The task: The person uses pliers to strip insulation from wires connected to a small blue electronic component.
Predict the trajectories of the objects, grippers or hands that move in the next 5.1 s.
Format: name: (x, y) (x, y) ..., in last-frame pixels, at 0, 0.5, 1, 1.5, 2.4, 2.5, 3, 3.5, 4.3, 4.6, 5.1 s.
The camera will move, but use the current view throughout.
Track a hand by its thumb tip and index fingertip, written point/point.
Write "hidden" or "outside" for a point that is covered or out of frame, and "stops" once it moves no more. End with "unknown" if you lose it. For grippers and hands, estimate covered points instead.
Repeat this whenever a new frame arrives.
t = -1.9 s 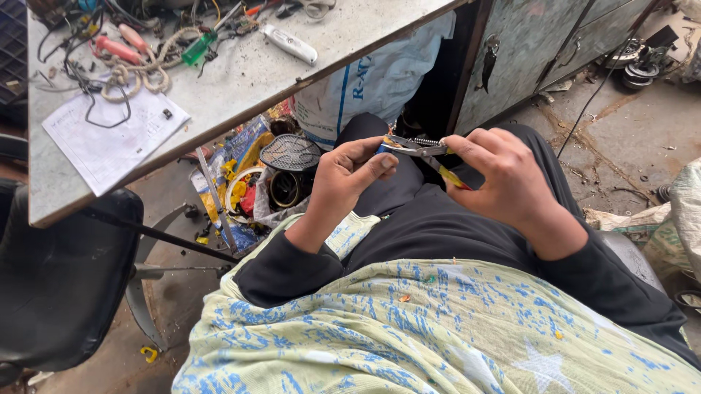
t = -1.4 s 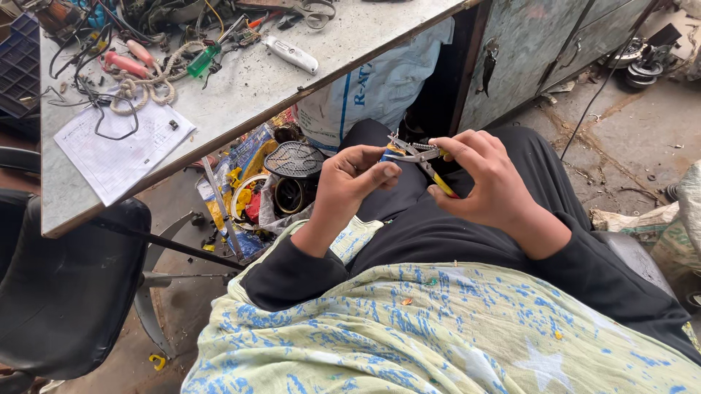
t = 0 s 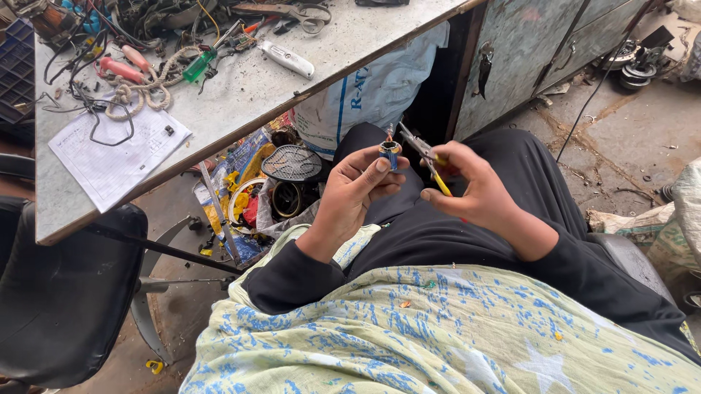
pliers with yellow and red handles: (430, 161) (417, 169) (425, 170) (420, 170) (420, 172) (418, 172) (398, 175) (386, 186) (346, 191) (342, 199) (336, 214)
small blue cylindrical component with wires: (390, 155) (388, 159) (388, 158) (390, 160) (393, 162) (389, 164) (368, 171) (349, 177) (307, 198) (303, 207) (294, 221)
left hand: (380, 162)/(393, 150) (392, 174)/(390, 157) (390, 173)/(389, 156) (393, 178)/(392, 155) (396, 181)/(396, 154) (393, 181)/(392, 153) (374, 186)/(370, 160) (347, 188)/(353, 174) (321, 202)/(308, 202) (313, 214)/(302, 208) (297, 232)/(294, 215)
right hand: (425, 198)/(426, 164) (416, 205)/(422, 154) (422, 191)/(426, 158) (417, 203)/(423, 153) (417, 205)/(414, 152) (418, 204)/(414, 153) (406, 205)/(397, 165) (391, 209)/(373, 191) (352, 201)/(347, 180) (351, 217)/(344, 203) (354, 230)/(343, 228)

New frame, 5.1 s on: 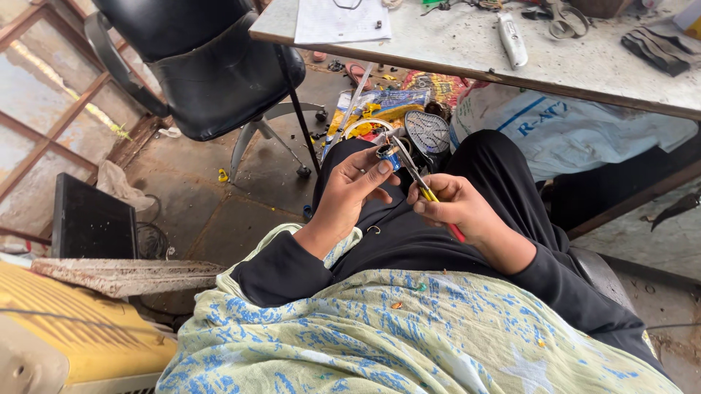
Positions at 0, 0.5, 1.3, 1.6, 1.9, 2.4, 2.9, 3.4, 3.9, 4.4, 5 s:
pliers with yellow and red handles: (422, 185) (479, 143) (407, 179) (410, 182) (412, 196) (406, 187) (406, 196) (408, 195) (407, 189) stops
small blue cylindrical component with wires: (389, 158) (370, 162) (377, 172) (378, 175) (376, 173) (377, 174) (380, 176) (378, 173) (384, 181) (376, 170) (381, 180)
left hand: (384, 166)/(392, 154) (370, 172)/(374, 155) (382, 183)/(370, 167) (384, 186)/(374, 171) (381, 185)/(375, 171) (383, 185)/(370, 168) (384, 186)/(375, 171) (387, 187)/(370, 172) (389, 192)/(373, 183) (379, 184)/(366, 169) (386, 191)/(377, 178)
right hand: (421, 209)/(415, 200) (462, 150)/(462, 128) (408, 203)/(411, 163) (411, 202)/(417, 172) (414, 222)/(403, 208) (404, 210)/(408, 178) (409, 216)/(401, 202) (405, 219)/(400, 189) (408, 207)/(409, 187) (405, 213)/(404, 189) (407, 201)/(412, 186)

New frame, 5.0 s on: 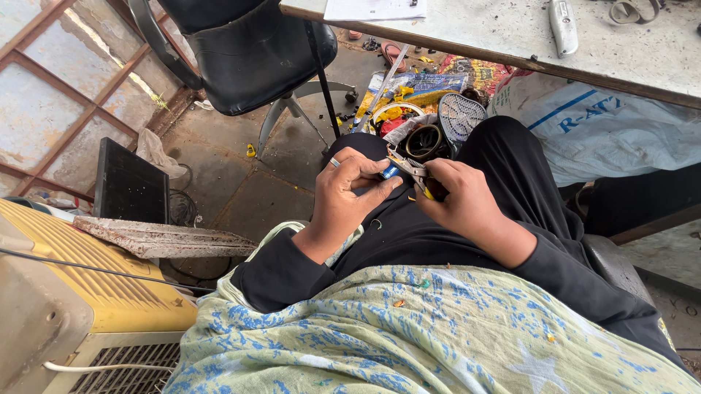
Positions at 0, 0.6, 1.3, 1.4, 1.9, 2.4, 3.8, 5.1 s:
pliers with yellow and red handles: (419, 177) (418, 184) (502, 111) (573, 49) (625, 52) (625, 52) (625, 52) hidden
small blue cylindrical component with wires: (390, 170) (395, 174) (371, 150) (373, 154) (371, 157) (358, 138) (497, 195) (489, 198)
left hand: (394, 181)/(386, 167) (398, 183)/(388, 169) (374, 166)/(369, 146) (373, 167)/(369, 147) (372, 166)/(371, 147) (357, 146)/(355, 130) (488, 214)/(491, 185) (481, 211)/(491, 189)
right hand: (418, 192)/(424, 177) (411, 203)/(424, 180) (481, 126)/(498, 101) (540, 74)/(575, 43) (492, 136)/(495, 107) (491, 193)/(483, 179) (503, 214)/(519, 200) (522, 211)/(537, 187)

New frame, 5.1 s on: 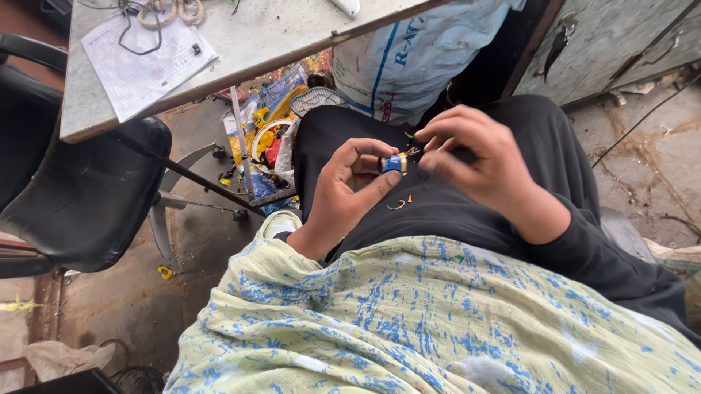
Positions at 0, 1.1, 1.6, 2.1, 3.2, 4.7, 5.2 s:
pliers with yellow and red handles: hidden (403, 4) (401, 5) outside (328, 139) (358, 143) (365, 144)
small blue cylindrical component with wires: (393, 164) (313, 163) (341, 195) (322, 154) (269, 126) (314, 137) (312, 138)
left hand: (396, 179)/(390, 156) (311, 168)/(312, 150) (352, 198)/(345, 189) (339, 164)/(323, 152) (268, 141)/(257, 113) (296, 149)/(301, 145) (297, 150)/(298, 145)
right hand: (423, 157)/(420, 133) (406, 22)/outside (419, 34)/outside (416, 38)/outside (343, 162)/(323, 106) (368, 167)/(355, 106) (374, 167)/(357, 130)

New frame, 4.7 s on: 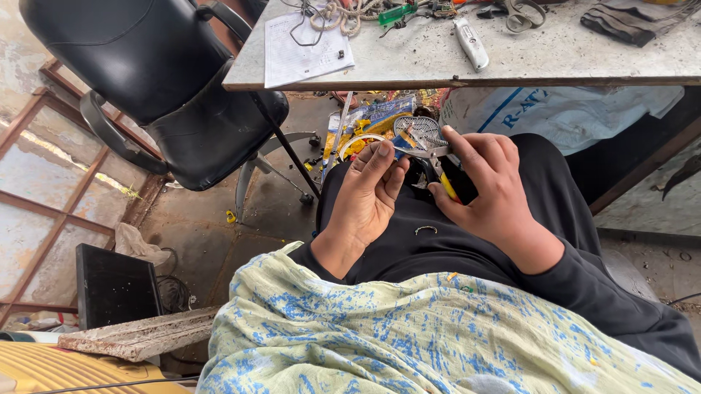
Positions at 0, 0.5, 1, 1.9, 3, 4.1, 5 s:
pliers with yellow and red handles: (436, 163) (441, 167) (440, 164) (429, 180) stops
small blue cylindrical component with wires: (401, 146) (398, 146) (404, 150) (391, 162) (394, 165) (397, 169) (396, 175)
left hand: (382, 149)/(387, 148) (383, 150)/(384, 147) (384, 154)/(397, 144) (376, 163)/(385, 160) (392, 177)/(388, 163) (401, 184)/(393, 167) (401, 188)/(406, 173)
right hand: (437, 188)/(447, 131) (441, 191)/(439, 153) (439, 189)/(449, 132) (432, 206)/(427, 165) (429, 202)/(425, 154) (430, 193)/(428, 156) (431, 196)/(429, 158)

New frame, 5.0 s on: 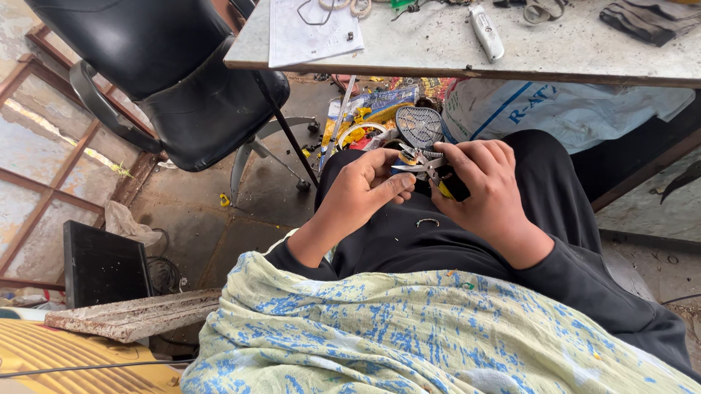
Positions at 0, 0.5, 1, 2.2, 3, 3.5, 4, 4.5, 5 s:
pliers with yellow and red handles: (432, 171) (427, 179) (424, 177) (391, 217) (438, 168) (434, 173) (428, 183) (423, 189) (423, 187)
small blue cylindrical component with wires: (402, 163) (396, 168) (399, 170) (350, 147) (399, 145) (400, 167) (391, 177) (392, 179) (388, 175)
left hand: (407, 177)/(412, 162) (406, 178)/(399, 164) (410, 184)/(386, 164) (338, 144)/(359, 156) (398, 162)/(413, 150) (397, 172)/(409, 185) (398, 190)/(398, 168) (403, 195)/(379, 172) (397, 186)/(384, 169)
right hand: (437, 186)/(438, 146) (426, 200)/(421, 176) (425, 194)/(426, 153) (395, 253)/(389, 192) (442, 192)/(444, 137) (435, 201)/(437, 141) (434, 207)/(431, 171) (427, 216)/(423, 165) (429, 215)/(421, 193)

